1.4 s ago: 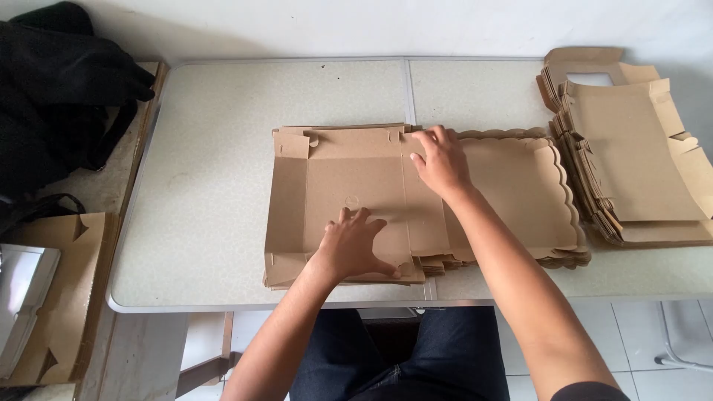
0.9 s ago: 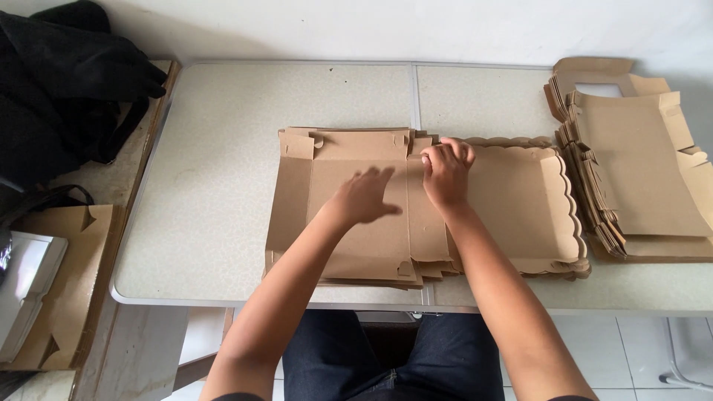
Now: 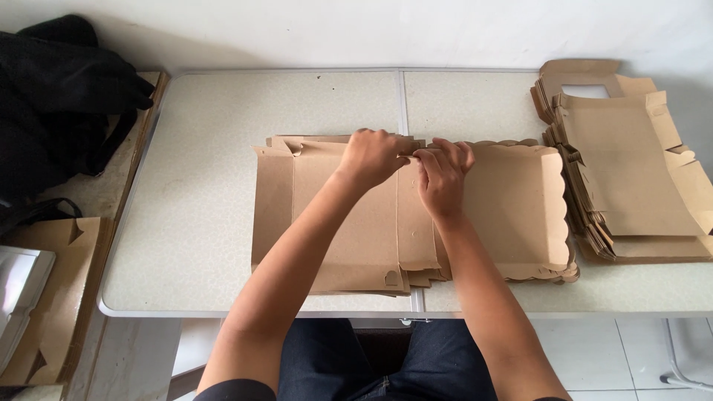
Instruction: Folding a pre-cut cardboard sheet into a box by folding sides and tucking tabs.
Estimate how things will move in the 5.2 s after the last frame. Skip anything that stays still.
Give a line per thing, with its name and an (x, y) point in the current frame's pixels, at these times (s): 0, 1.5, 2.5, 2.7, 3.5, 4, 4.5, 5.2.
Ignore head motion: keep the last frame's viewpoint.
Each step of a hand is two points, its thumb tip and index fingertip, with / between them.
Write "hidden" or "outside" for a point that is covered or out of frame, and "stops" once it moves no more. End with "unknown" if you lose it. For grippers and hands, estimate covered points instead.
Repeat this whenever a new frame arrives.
brown cardboard box sheet with scalloped lid: (412, 212) (369, 169) (370, 165) (368, 159) (362, 161) (349, 157) (352, 162) (355, 161)
left hand: (405, 162)/(403, 153) (303, 129)/(310, 127) (309, 134)/(316, 116) (309, 133)/(312, 129) (311, 140)/(284, 121) (394, 150)/(392, 153) stops
right hand: (419, 156)/(416, 155) (428, 144)/(426, 119) (434, 133)/(425, 115) (432, 136)/(427, 125) (407, 156)/(408, 144) (393, 162)/(398, 151) (408, 156)/(413, 141) (416, 151)/(416, 161)

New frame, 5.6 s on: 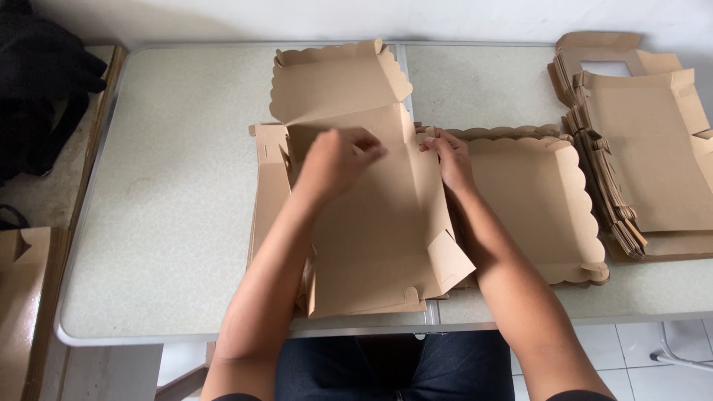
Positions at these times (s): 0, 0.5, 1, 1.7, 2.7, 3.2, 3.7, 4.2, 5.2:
brown cardboard box sheet with scalloped lid: (365, 178) (360, 177) (360, 168) (361, 170) (356, 173) (357, 168) (359, 158) (352, 155) (354, 155)
left hand: (378, 152)/(378, 147) (299, 136)/(287, 103) (286, 136)/(269, 81) (293, 136)/(272, 84) (285, 142)/(264, 92) (284, 139)/(280, 87) (360, 187)/(350, 153) (412, 161)/(396, 139) (409, 156)/(406, 154)

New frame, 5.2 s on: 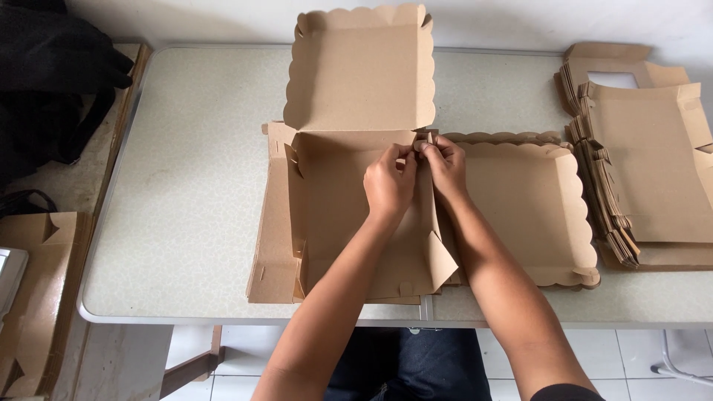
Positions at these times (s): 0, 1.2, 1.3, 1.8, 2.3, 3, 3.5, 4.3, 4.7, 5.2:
brown cardboard box sheet with scalloped lid: (359, 156) (362, 163) (360, 162) (360, 171) (364, 161) (363, 163) (362, 163) (363, 163) (363, 164) (353, 157)
left hand: (411, 158)/(408, 157) (415, 156)/(418, 150) (420, 160)/(425, 153) (420, 154)/(416, 152) (421, 163)/(420, 162) (409, 166)/(416, 140) (416, 174)/(423, 153) (416, 180)/(421, 154) (411, 173)/(420, 156) (413, 138)/(417, 154)
right hand: (422, 144)/(422, 157) (434, 140)/(432, 151) (432, 138)/(431, 149) (429, 139)/(430, 151) (429, 140)/(430, 150) (421, 147)/(427, 146) (419, 149)/(429, 148) (423, 146)/(430, 156) (420, 146)/(428, 157) (408, 152)/(414, 161)

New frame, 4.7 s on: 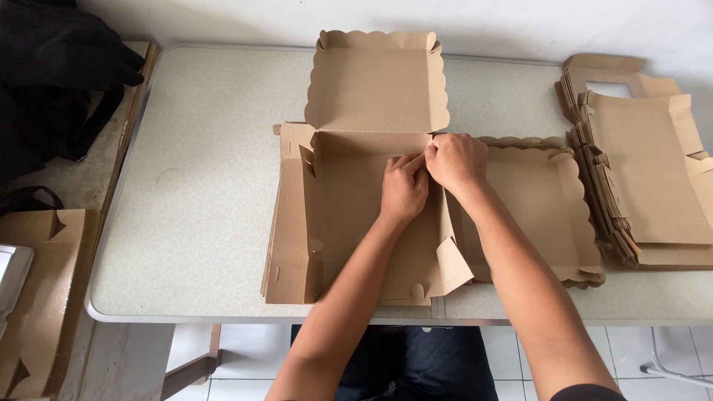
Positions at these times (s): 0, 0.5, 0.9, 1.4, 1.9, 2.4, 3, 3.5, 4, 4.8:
brown cardboard box sheet with scalloped lid: (375, 164) (367, 156) (366, 160) (364, 163) (367, 162) (368, 168) (363, 168) (357, 160) (357, 155) (353, 160)
left hand: (423, 173)/(431, 157) (427, 138)/(429, 154) (419, 148)/(415, 158) (418, 149)/(416, 158) (422, 143)/(418, 148) (423, 242)/(409, 223) (373, 254)/(368, 211) (380, 251)/(374, 214) (381, 257)/(384, 257) (346, 260)/(358, 251)
right hand: (432, 146)/(439, 158) (422, 152)/(427, 161) (437, 210)/(442, 219) (445, 273)/(450, 278) (438, 235)/(443, 246) (432, 244)/(437, 250) (425, 269)/(433, 272) (420, 247)/(426, 256) (436, 229)/(440, 238) (432, 229)/(436, 238)

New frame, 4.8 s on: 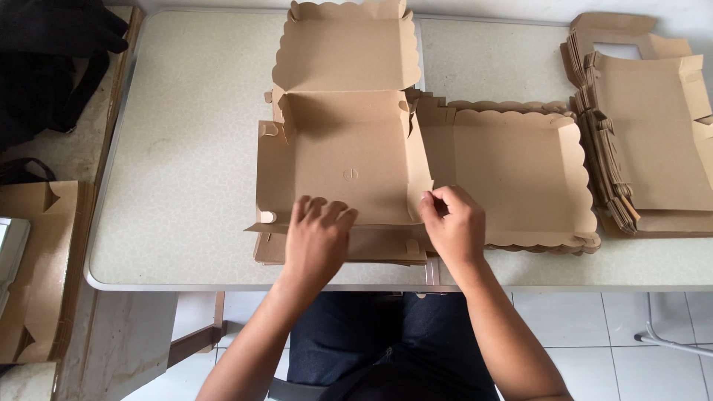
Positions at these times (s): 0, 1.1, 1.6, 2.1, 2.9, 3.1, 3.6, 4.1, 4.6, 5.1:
left hand: (341, 225)/(353, 216) (393, 197)/(390, 206) (394, 195)/(393, 208) (401, 194)/(396, 209) (404, 198)/(408, 203) (403, 209)/(408, 197) (401, 201)/(403, 197) (422, 212)/(409, 199) (431, 209)/(419, 199) (429, 211)/(422, 203)
right hand: (428, 193)/(432, 202) (410, 203)/(407, 201) (417, 201)/(423, 194) (412, 201)/(421, 199) (416, 203)/(423, 195) (412, 207)/(423, 186) (412, 207)/(411, 178) (406, 106)/(417, 131) (413, 110)/(419, 111) (413, 113)/(424, 121)

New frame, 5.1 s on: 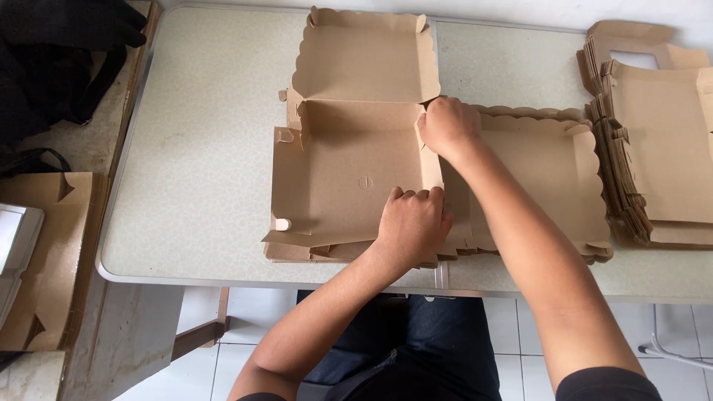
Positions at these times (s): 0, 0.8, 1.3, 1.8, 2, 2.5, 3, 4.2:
brown cardboard box sheet with scalloped lid: (362, 130) (402, 131) (402, 130) (403, 130) (403, 131) (401, 130) (404, 127) (406, 126)
left hand: (441, 215)/(434, 206) (302, 217)/(270, 202) (317, 230)/(314, 228) (318, 241)/(305, 220) (321, 245)/(305, 216) (328, 231)/(319, 202) (334, 203)/(325, 189) (332, 209)/(328, 181)
right hand: (426, 116)/(437, 125) (458, 114)/(483, 115) (324, 189)/(299, 176) (324, 191)/(303, 177) (321, 191)/(308, 176) (335, 180)/(309, 164) (345, 197)/(332, 172) (358, 191)/(356, 195)

